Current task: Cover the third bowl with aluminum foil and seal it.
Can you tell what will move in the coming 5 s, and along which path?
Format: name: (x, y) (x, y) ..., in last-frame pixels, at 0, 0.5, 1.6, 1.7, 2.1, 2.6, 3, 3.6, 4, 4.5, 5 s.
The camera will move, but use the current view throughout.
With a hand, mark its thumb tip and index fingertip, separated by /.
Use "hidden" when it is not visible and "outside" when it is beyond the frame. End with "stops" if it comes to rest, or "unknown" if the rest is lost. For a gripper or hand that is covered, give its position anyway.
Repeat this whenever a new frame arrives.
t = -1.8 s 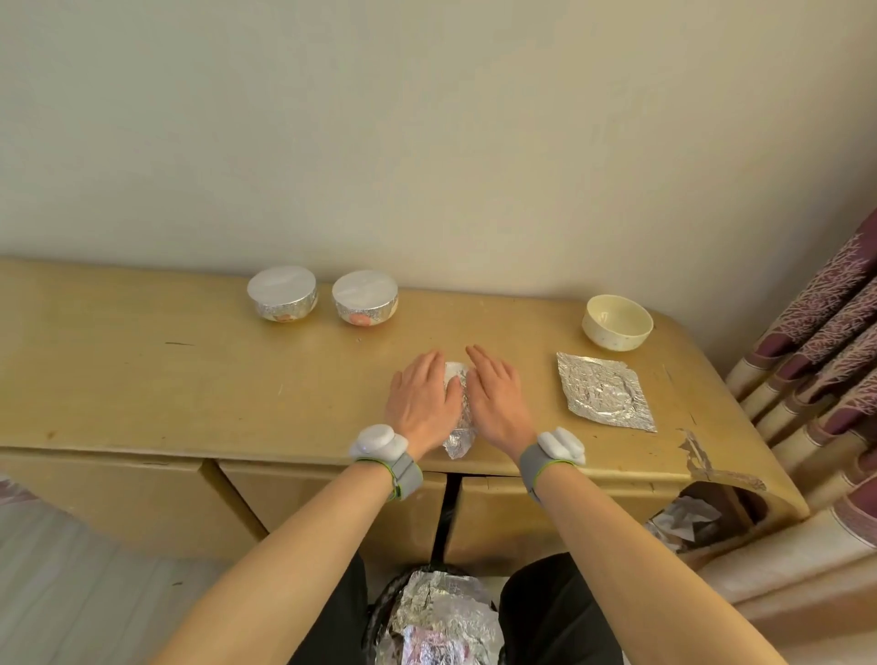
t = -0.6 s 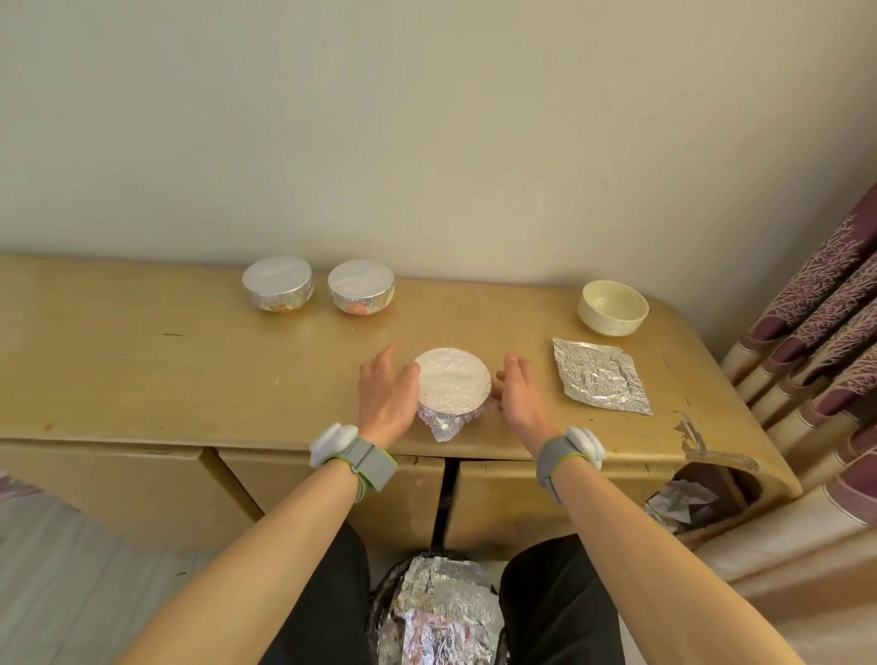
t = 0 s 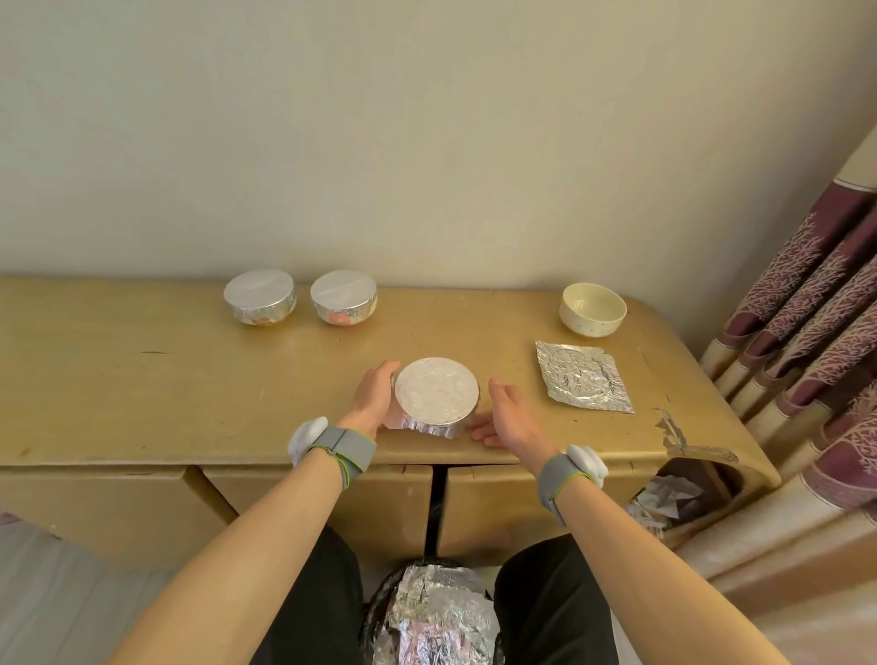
left hand: (398, 359)/(407, 379) (434, 355)/(439, 345) (402, 354)/(422, 369) (406, 345)/(428, 370) (388, 361)/(399, 378) (383, 364)/(396, 383) (417, 356)/(413, 341) (416, 366)/(425, 352) (407, 367)/(423, 353) (406, 362)/(425, 360) (379, 381)/(393, 403)
right hand: (490, 379)/(484, 395) (459, 362)/(457, 348) (462, 361)/(450, 369) (458, 358)/(450, 364) (476, 358)/(472, 365) (476, 380)/(471, 396) (467, 359)/(462, 353) (450, 363)/(436, 355) (456, 363)/(437, 354) (467, 356)/(442, 372) (483, 363)/(467, 380)

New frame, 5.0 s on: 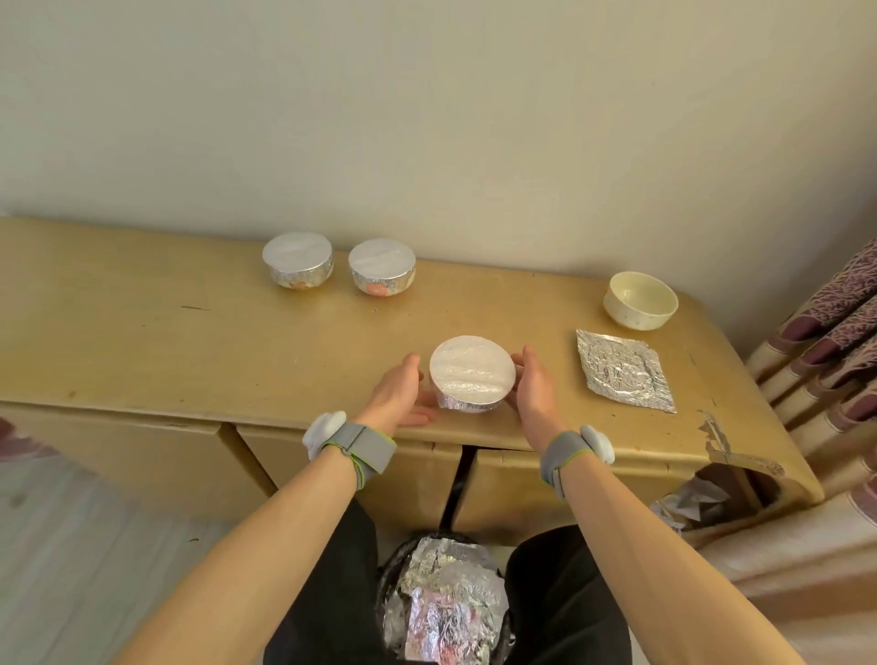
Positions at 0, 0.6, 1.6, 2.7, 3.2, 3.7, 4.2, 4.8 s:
left hand: (415, 355)/(427, 379) (421, 339)/(434, 356) (444, 333)/(463, 324) (437, 331)/(452, 337) (415, 351)/(424, 369) (437, 337)/(439, 332) (450, 343)/(458, 331) (431, 343)/(446, 341)
right hand: (524, 346)/(503, 362) (515, 371)/(501, 387) (494, 333)/(476, 327) (505, 330)/(481, 344) (513, 354)/(506, 364) (519, 356)/(510, 369) (497, 349)/(485, 338) (507, 336)/(480, 348)

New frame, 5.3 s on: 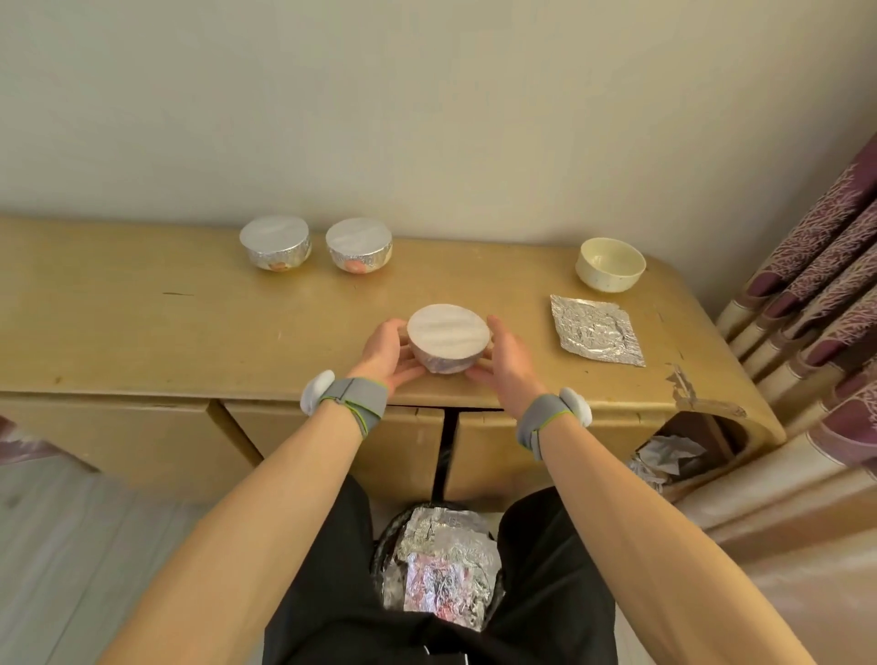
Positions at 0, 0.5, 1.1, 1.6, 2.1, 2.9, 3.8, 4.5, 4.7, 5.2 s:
small white bowl: (448, 344) (461, 335) (459, 334) (449, 338) (449, 335) (447, 338) (452, 334) (452, 333) (453, 335) (450, 322)
aluminum foil sheet: (448, 333) (461, 322) (459, 323) (449, 328) (450, 327) (447, 329) (452, 323) (452, 324) (453, 325) (450, 313)
left hand: (409, 326)/(420, 339) (430, 323)/(435, 344) (403, 316)/(411, 337) (403, 308)/(408, 327) (425, 298)/(435, 296) (387, 321)/(399, 324) (420, 331)/(414, 338) (426, 300)/(414, 291) (408, 309)/(410, 319) (407, 306)/(415, 314)
right hand: (486, 321)/(485, 334) (500, 308)/(481, 321) (506, 309)/(495, 323) (493, 312)/(478, 329) (483, 311)/(464, 303) (507, 312)/(484, 329) (480, 331)/(484, 325) (494, 315)/(496, 313) (505, 312)/(495, 325) (468, 327)/(470, 339)

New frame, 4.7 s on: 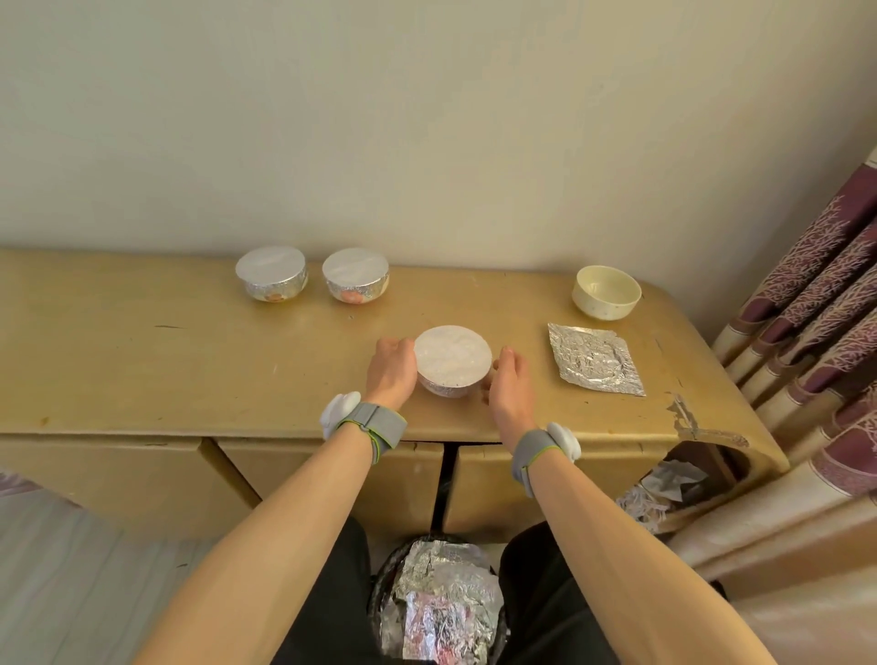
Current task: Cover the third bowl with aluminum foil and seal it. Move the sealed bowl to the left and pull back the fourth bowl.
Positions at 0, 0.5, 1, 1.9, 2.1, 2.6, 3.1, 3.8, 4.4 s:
small white bowl: (452, 367) (449, 354) (437, 321) (425, 276) stops
aluminum foil sheet: (452, 357) (449, 344) (437, 312) (426, 268) stops
cream ceramic bowl: (606, 293) (606, 293) (606, 293) (606, 293) (606, 293) (606, 293) (610, 285) (583, 280) (471, 353)
left hand: (406, 342)/(408, 350) (406, 338)/(414, 345) (384, 345)/(378, 329) (372, 352)/(366, 328) (372, 352)/(366, 328) (376, 353)/(372, 339) (523, 356)/(518, 330) (513, 362)/(505, 342) (424, 383)/(408, 358)
right hand: (504, 345)/(494, 355) (467, 360)/(469, 371) (435, 335)/(449, 335) (423, 287)/(429, 291) (427, 285)/(431, 299) (472, 353)/(469, 352) (597, 289)/(617, 310) (585, 308)/(576, 316) (490, 368)/(486, 375)

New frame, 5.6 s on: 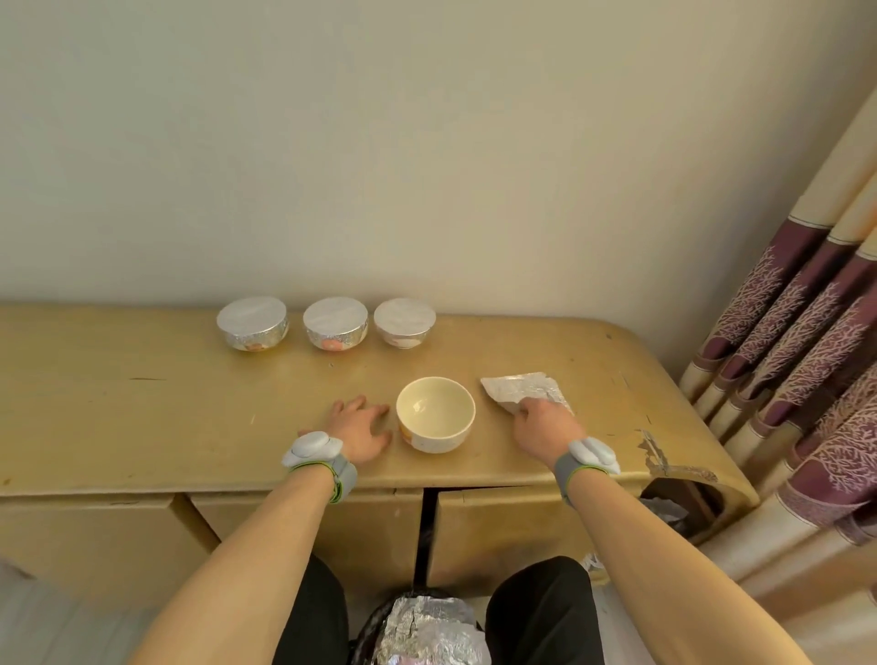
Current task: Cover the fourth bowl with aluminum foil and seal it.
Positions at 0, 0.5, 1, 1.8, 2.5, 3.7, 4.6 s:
aluminum foil sheet: (526, 394) (452, 379) (447, 382) (436, 384) (434, 392) (436, 407) (444, 405)
left hand: (397, 428)/(385, 406) (413, 303)/(413, 331) (413, 318)/(408, 333) (400, 342)/(395, 378) (401, 352)/(395, 387) (403, 370)/(392, 407) (437, 393)/(432, 369)
right hand: (527, 412)/(523, 418) (476, 337)/(472, 342) (486, 328)/(483, 339) (476, 356)/(473, 385) (467, 362)/(469, 384) (474, 382)/(476, 413) (463, 389)/(454, 372)

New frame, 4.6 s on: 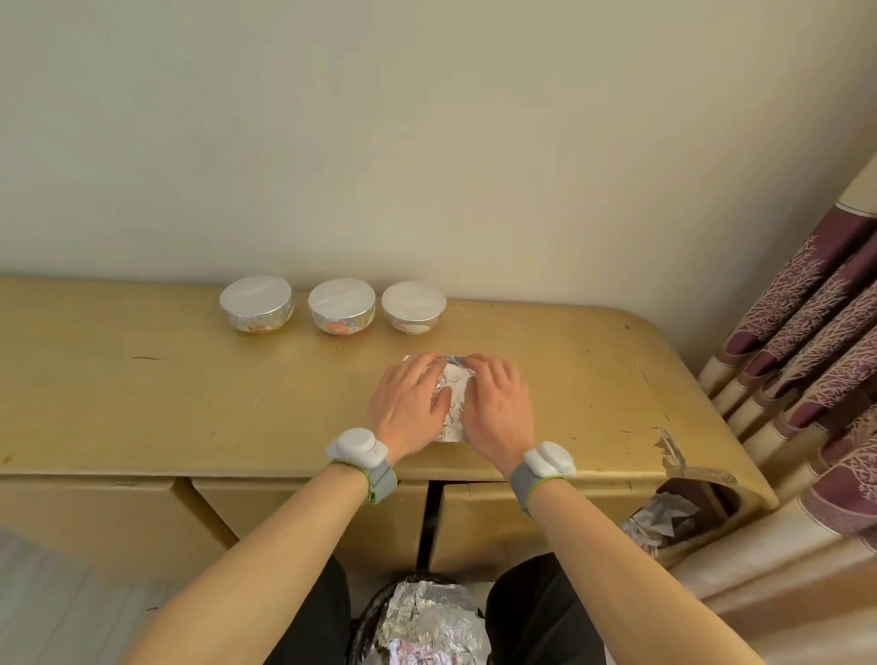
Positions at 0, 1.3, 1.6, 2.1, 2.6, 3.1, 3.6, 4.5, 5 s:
cream ceramic bowl: hidden (448, 400) (446, 404) (434, 414) stops
aluminum foil sheet: (452, 398) (448, 392) (446, 394) (434, 405) stops
left hand: (446, 385)/(441, 359) (443, 386)/(436, 358) (402, 380)/(393, 382) (390, 366)/(386, 368) (428, 386)/(430, 363) (437, 394)/(434, 363) (381, 385)/(384, 400) (430, 401)/(423, 375) (434, 402)/(418, 371)
right hand: (473, 382)/(464, 364) (469, 376)/(467, 364) (502, 377)/(495, 384) (501, 391)/(493, 407) (458, 381)/(447, 368) (460, 376)/(450, 370) (488, 382)/(481, 394) (461, 386)/(450, 373) (449, 385)/(454, 373)

